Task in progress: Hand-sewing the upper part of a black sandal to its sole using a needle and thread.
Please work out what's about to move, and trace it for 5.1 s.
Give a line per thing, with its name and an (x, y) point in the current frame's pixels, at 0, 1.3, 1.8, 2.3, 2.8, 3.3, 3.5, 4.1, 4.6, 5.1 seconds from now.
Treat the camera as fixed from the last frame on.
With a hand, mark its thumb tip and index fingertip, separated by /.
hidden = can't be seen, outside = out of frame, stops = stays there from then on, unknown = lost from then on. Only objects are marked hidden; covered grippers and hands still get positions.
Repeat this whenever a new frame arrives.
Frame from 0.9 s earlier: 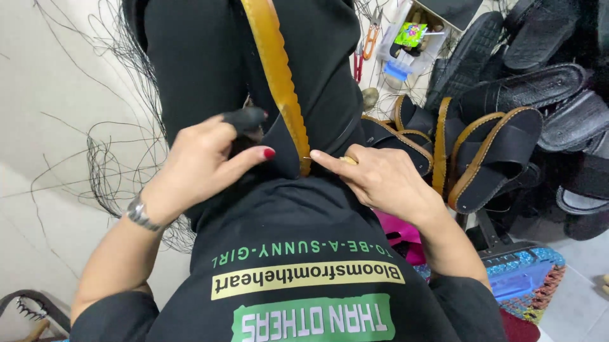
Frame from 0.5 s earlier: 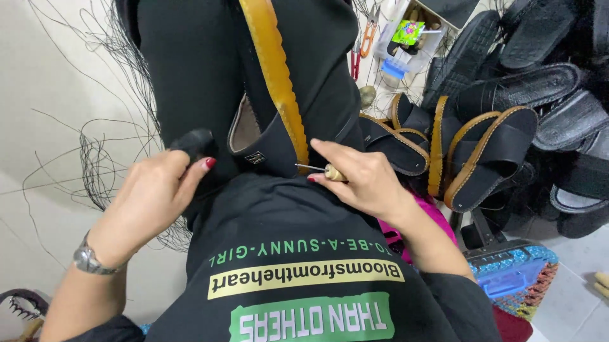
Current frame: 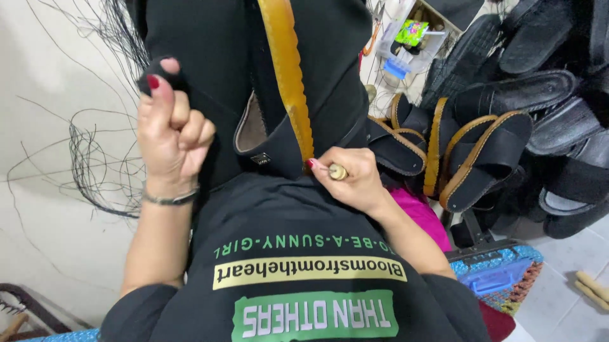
black sandal with tan sole: (285, 95) (285, 95) (286, 91) (288, 91) (284, 93) (347, 118) (364, 123) (282, 93) (292, 88) (288, 93)
wooden-handled sewing awl: (336, 171) (349, 165) (343, 164) (336, 162) (313, 164) (325, 170) (331, 172) (346, 179) (322, 174) (346, 168)
left hand: (150, 90)/(172, 74) (126, 84)/(100, 101) (292, 139)/(255, 151) (295, 138)/(266, 147) (284, 144)/(251, 152) (317, 211)/(316, 194) (270, 204)/(247, 204) (182, 144)/(160, 128) (304, 121)/(271, 90) (288, 142)/(268, 130)
right hand: (312, 165)/(318, 177) (345, 177)/(322, 152) (349, 178)/(322, 142) (333, 170)/(310, 151) (327, 175)/(310, 163) (353, 148)/(407, 89) (381, 146)/(431, 103) (285, 79)/(323, 1) (365, 206)/(334, 165) (343, 175)/(316, 153)

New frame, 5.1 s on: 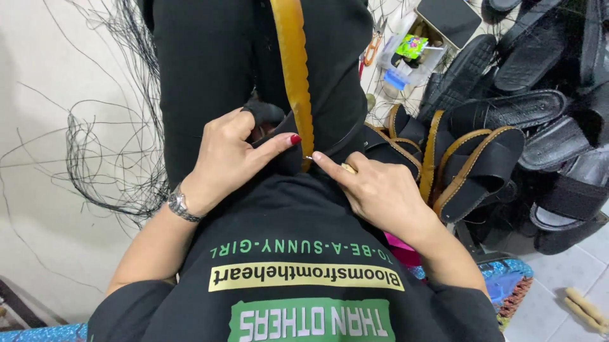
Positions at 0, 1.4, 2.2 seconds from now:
wooden-handled sewing awl: (346, 168) (326, 161) (309, 159)
left hand: (290, 139)/(270, 126) (226, 136)/(210, 145) (251, 131)/(231, 135)
right hand: (342, 175)/(317, 151) (334, 158)/(325, 134) (315, 172)/(308, 154)

